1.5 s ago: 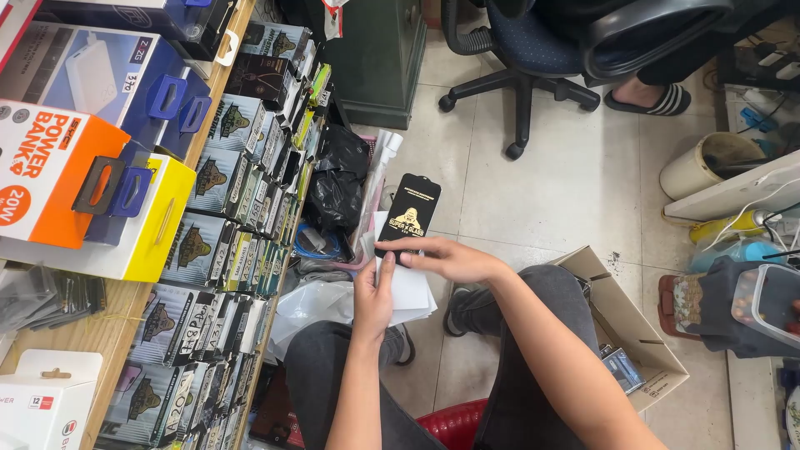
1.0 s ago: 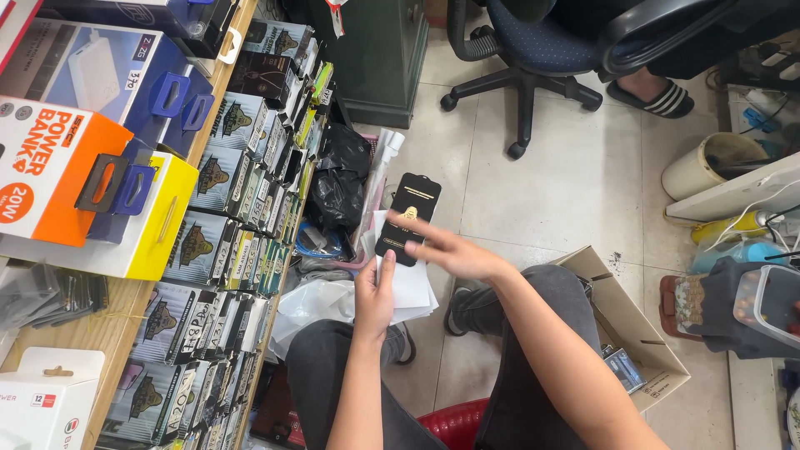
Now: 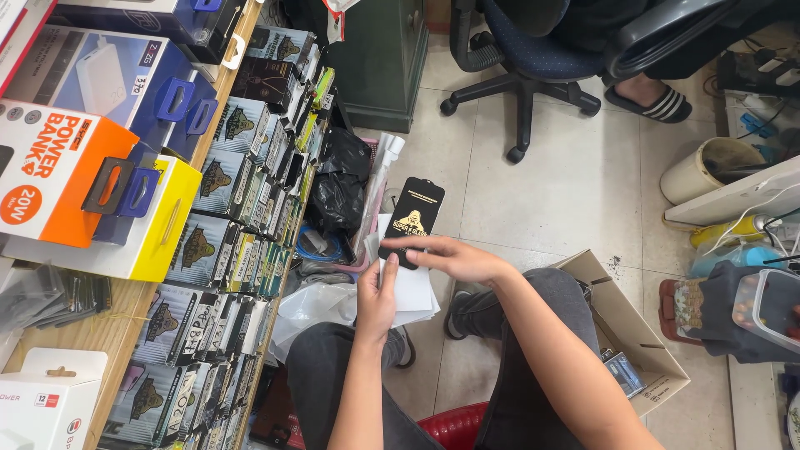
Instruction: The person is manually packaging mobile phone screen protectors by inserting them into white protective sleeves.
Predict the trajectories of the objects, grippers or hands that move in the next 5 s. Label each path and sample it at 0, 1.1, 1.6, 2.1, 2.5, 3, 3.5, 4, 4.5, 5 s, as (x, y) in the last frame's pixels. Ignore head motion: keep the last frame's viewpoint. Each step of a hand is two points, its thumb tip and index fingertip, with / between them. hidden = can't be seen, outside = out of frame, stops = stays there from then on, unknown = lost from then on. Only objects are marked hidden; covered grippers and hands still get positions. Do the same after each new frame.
black screen protector with gold logo: (412, 221) (412, 225) (406, 221) (398, 217) (392, 216) (397, 218) (413, 225) stops
left hand: (391, 258)/(403, 274) (396, 249)/(411, 267) (389, 248)/(405, 265) (382, 249)/(400, 259) (377, 250)/(393, 252) (380, 255)/(396, 263) (396, 256)/(412, 272) stops
right hand: (407, 251)/(382, 243) (422, 221)/(423, 178) (411, 235)/(393, 216) (402, 264)/(378, 243) (408, 270)/(387, 260) (406, 250)/(386, 243) (415, 233)/(405, 193) (415, 226)/(398, 205) (405, 267)/(378, 249) (416, 229)/(411, 190)

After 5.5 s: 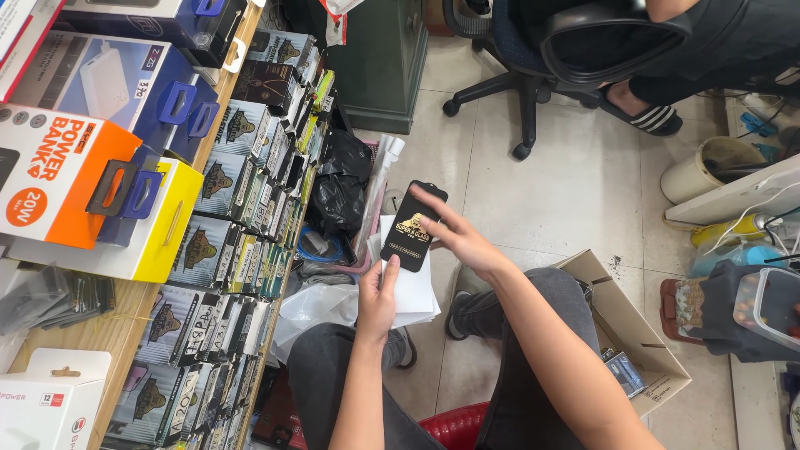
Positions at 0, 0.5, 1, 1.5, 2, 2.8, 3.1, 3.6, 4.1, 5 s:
black screen protector with gold logo: (414, 226) (410, 222) (405, 222) (413, 226) (407, 222) (409, 222) (413, 226) (390, 221) (392, 219) (414, 226)
white protective sleeve: (414, 290) (410, 288) (407, 287) (413, 290) (409, 290) (409, 290) (412, 290) (398, 285) (401, 283) (413, 290)
left hand: (394, 257)/(408, 275) (391, 254)/(405, 271) (389, 249)/(406, 265) (393, 257)/(407, 275) (391, 252)/(407, 267) (391, 255)/(407, 271) (394, 254)/(410, 270) (373, 249)/(394, 253) (377, 252)/(394, 257) (390, 263)/(404, 277)
right hand: (420, 219)/(410, 186) (405, 259)/(384, 248) (405, 245)/(392, 208) (420, 218)/(415, 181) (403, 267)/(380, 250) (405, 262)/(381, 245) (420, 220)/(411, 188) (404, 270)/(381, 252) (407, 251)/(389, 242) (409, 243)/(387, 236)

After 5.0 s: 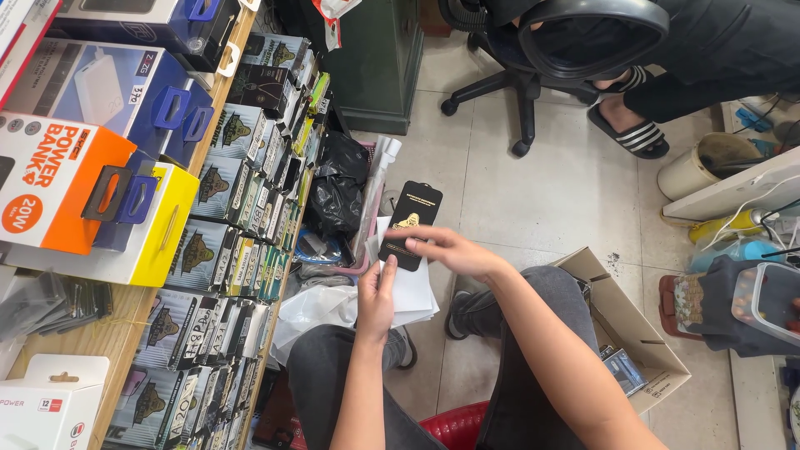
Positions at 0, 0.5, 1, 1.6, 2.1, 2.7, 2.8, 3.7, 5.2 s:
black screen protector with gold logo: (411, 225) (416, 222) (424, 214) (443, 191) (428, 206) (418, 224) (419, 227) (411, 296) hidden
white protective sleeve: (411, 289) (417, 288) (414, 290) (428, 294) (419, 297) (417, 298) (417, 299) (413, 295) hidden
stack of white sleeves: (406, 309) (410, 311) (375, 246) (393, 251) (382, 250) (381, 249) (381, 249) (382, 242) (412, 275)
left hand: (388, 263)/(402, 276) (405, 253)/(417, 269) (387, 258)/(404, 271) (420, 259)/(429, 271) (402, 257)/(416, 272) (402, 252)/(409, 276) (404, 253)/(410, 277) (391, 256)/(402, 273) (401, 256)/(419, 250)
right hand: (406, 242)/(384, 235) (414, 218)/(412, 206) (415, 209)/(415, 204) (448, 188)/(444, 177) (427, 204)/(422, 187) (412, 226)/(406, 211) (423, 226)/(426, 184) (420, 263)/(411, 252) (528, 314)/(542, 310)

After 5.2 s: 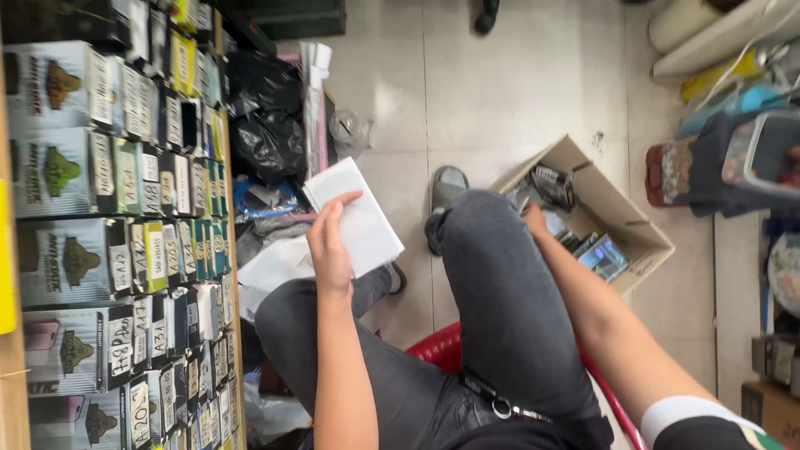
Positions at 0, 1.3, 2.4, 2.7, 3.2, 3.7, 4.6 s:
stack of white sleeves: (356, 221) (323, 212) (352, 249) stops
black screen protector with gold logo: hidden hidden (367, 115) (390, 90) (347, 151) (324, 150) (330, 152)
white protective sleeve: hidden (362, 189) (355, 199) (337, 198) (350, 228) stops
left hand: (337, 202)/(358, 190) (340, 200)/(313, 171) (346, 194)/(362, 214) (325, 191)/(347, 206) (327, 191)/(351, 208) (307, 191)/(335, 195) (317, 192)/(342, 199)
right hand: (510, 215)/(524, 207) (360, 145)/(355, 128) (377, 99)/(380, 119) (410, 60)/(410, 85) (363, 132)/(368, 143) (325, 195)/(295, 163) (334, 218)/(299, 198)

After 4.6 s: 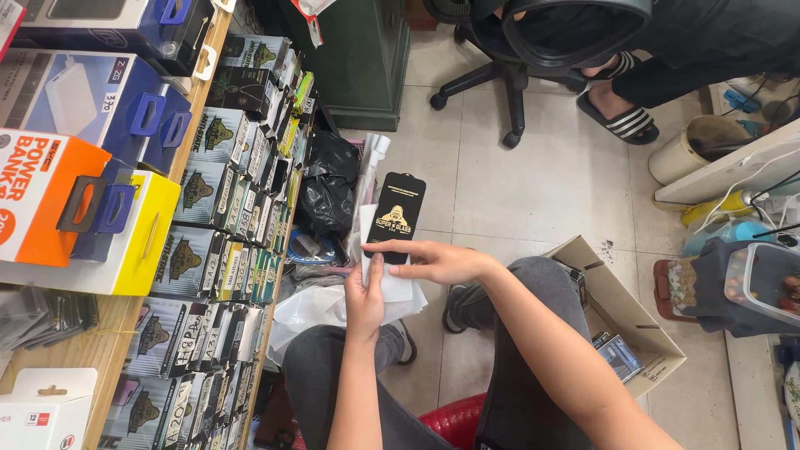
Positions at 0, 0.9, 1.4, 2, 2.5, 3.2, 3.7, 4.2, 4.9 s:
black screen protector with gold logo: (395, 217) (396, 218) (390, 217) (405, 223) (373, 216) (399, 220) (397, 218) (404, 221) (405, 222)
left hand: (376, 247)/(393, 257) (377, 249)/(394, 261) (370, 247)/(390, 257) (386, 247)/(401, 267) (359, 252)/(379, 257) (379, 244)/(397, 264) (375, 245)/(393, 261) (383, 246)/(400, 268) (385, 248)/(402, 266)
right hand: (391, 268)/(364, 249) (395, 251)/(370, 237) (389, 247)/(370, 222) (418, 204)/(411, 167) (394, 275)/(368, 262) (415, 208)/(410, 167) (393, 263)/(366, 249) (408, 218)/(398, 183) (417, 206)/(412, 169)

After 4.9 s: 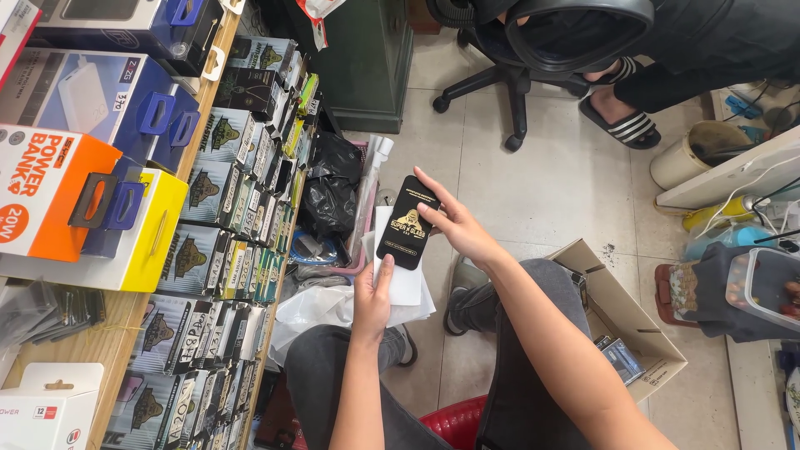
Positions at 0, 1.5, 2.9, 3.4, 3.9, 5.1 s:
stack of white sleeves: (405, 307) (370, 243) (374, 249) (377, 241) (377, 241) (399, 274)
black screen protector with gold logo: (409, 222) (415, 226) (405, 235) (407, 299) (412, 277) hidden
white protective sleeve: (404, 284) (409, 296) (413, 300) (409, 299) (413, 277) hidden
left hand: (389, 247)/(406, 266) (378, 251)/(396, 258) (396, 256)/(409, 268) (390, 253)/(403, 266) (389, 257)/(404, 264) (387, 254)/(406, 247)
right hand: (421, 207)/(417, 170) (410, 216)/(407, 209) (415, 234)/(406, 208) (408, 263)/(398, 253) (422, 243)/(410, 225) (557, 326)/(573, 330)

